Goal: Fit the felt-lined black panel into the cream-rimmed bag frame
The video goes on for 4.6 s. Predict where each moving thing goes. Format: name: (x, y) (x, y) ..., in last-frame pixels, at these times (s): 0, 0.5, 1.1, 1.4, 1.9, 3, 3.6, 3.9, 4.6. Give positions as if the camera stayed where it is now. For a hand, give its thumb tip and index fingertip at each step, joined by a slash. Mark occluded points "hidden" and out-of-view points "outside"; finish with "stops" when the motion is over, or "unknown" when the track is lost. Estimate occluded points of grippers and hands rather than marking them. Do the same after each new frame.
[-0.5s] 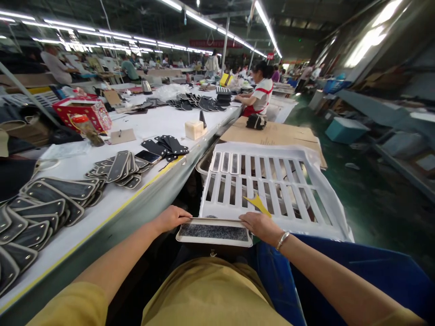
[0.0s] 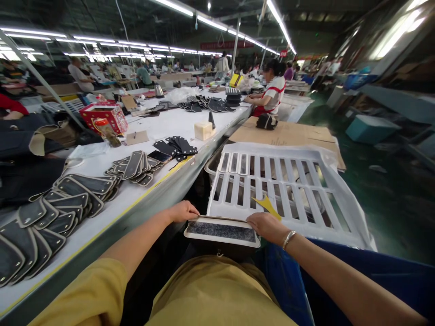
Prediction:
left hand: (196, 218)/(201, 219) (198, 216)/(202, 218) (199, 219)/(198, 224) (199, 221)/(200, 226) (200, 217)/(197, 225) (209, 217)/(215, 217) (218, 220)/(223, 219) (217, 221)/(222, 220) (200, 217)/(205, 216)

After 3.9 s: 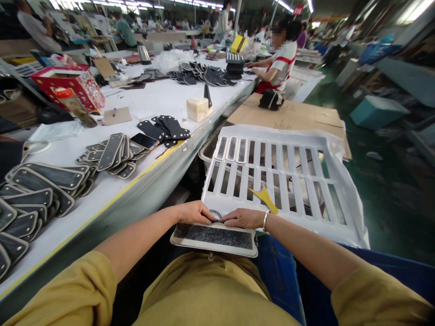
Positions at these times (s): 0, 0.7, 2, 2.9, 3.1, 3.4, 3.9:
left hand: (210, 225)/(216, 221) (189, 219)/(196, 216) (190, 213)/(195, 218) (192, 221)/(195, 209) (219, 252)/(224, 240) (233, 256)/(237, 253) (233, 255)/(237, 253)
right hand: (225, 226)/(218, 222) (209, 223)/(205, 223) (192, 222)/(196, 227) (246, 215)/(240, 208) (256, 257)/(252, 247) (254, 260)/(249, 257) (255, 260)/(251, 260)

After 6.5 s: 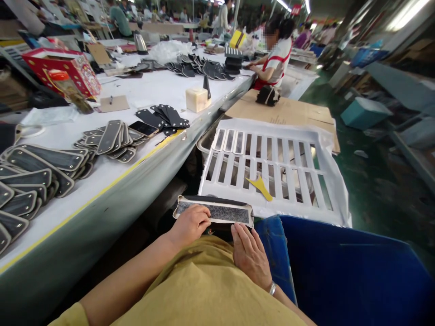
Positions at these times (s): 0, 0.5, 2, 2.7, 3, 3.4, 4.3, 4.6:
black bag with cream rim and grey felt panel: (214, 213) (213, 210) (213, 210) (211, 206) (209, 202) (208, 203) (215, 211) (214, 211)
left hand: (210, 222)/(209, 226) (208, 218)/(208, 224) (181, 214)/(183, 218) (180, 212)/(179, 215) (173, 210)/(172, 209) (171, 208)/(173, 210) (178, 215)/(176, 212) (182, 214)/(174, 196)
right hand: (240, 243)/(232, 227) (228, 239)/(223, 223) (207, 227)/(203, 212) (192, 216)/(190, 202) (189, 213)/(186, 199) (185, 212)/(182, 199) (199, 228)/(206, 197) (222, 230)/(226, 204)

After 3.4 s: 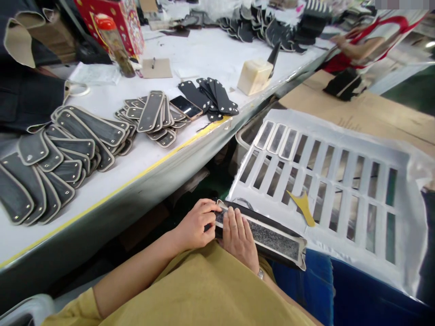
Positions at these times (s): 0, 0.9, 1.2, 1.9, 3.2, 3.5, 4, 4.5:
black bag with cream rim and grey felt panel: (260, 235) (265, 246) (268, 250) (259, 240) (271, 244) (263, 241) (264, 243) (278, 245)
yellow forked plastic tool: (303, 206) (303, 206) (303, 206) (303, 206) (303, 203) (300, 204) (318, 237) (309, 258)
left hand: (213, 225)/(215, 229) (220, 236)/(219, 233) (223, 235)/(215, 207) (230, 248)/(221, 207) (274, 277)/(289, 231) (283, 271)/(297, 237) (297, 282)/(297, 243) (336, 241)/(320, 259)
right hand: (225, 231)/(225, 214) (241, 258)/(258, 226) (281, 286)/(305, 264) (314, 269)/(307, 257) (314, 213)/(318, 213) (308, 211)/(309, 212) (343, 246)/(331, 240) (328, 242)/(326, 256)

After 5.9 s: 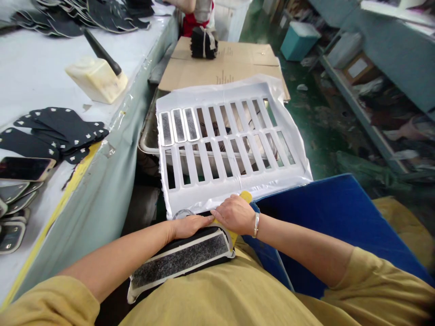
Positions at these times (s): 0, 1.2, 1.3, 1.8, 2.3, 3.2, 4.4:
yellow forked plastic tool: (232, 222) (247, 240) (246, 238) (273, 284) (267, 277) (266, 280) (252, 277)
left hand: (214, 218)/(214, 230) (222, 228)/(220, 234) (223, 228)/(221, 233) (232, 262)/(222, 219) (223, 253)/(224, 223) (232, 253)/(213, 223) (213, 247)/(223, 229)
right hand: (213, 213)/(222, 217) (235, 211)/(239, 219) (233, 208)/(237, 217) (262, 267)/(254, 261) (254, 265)/(254, 260) (253, 265)/(252, 261) (240, 259)/(243, 259)

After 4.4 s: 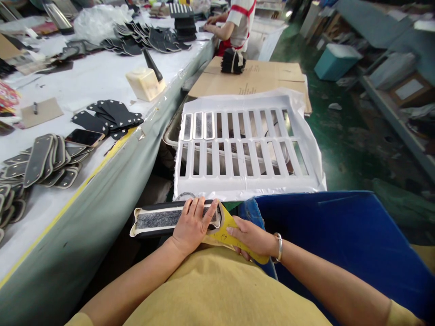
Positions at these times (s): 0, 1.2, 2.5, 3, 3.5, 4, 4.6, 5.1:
yellow forked plastic tool: (230, 233) (228, 227) (228, 228) (230, 219) (258, 215) (242, 194) (238, 182) (232, 182)
left hand: (205, 216)/(216, 201) (212, 224)/(215, 200) (217, 240)/(214, 200) (220, 231)/(215, 197) (217, 231)/(209, 199) stops
right hand: (227, 229)/(230, 232) (224, 226)/(226, 229) (226, 227)/(219, 225) (227, 220)/(221, 218) (246, 213)/(243, 217) (231, 191)/(228, 194) (229, 179)/(228, 182) (223, 182)/(221, 186)

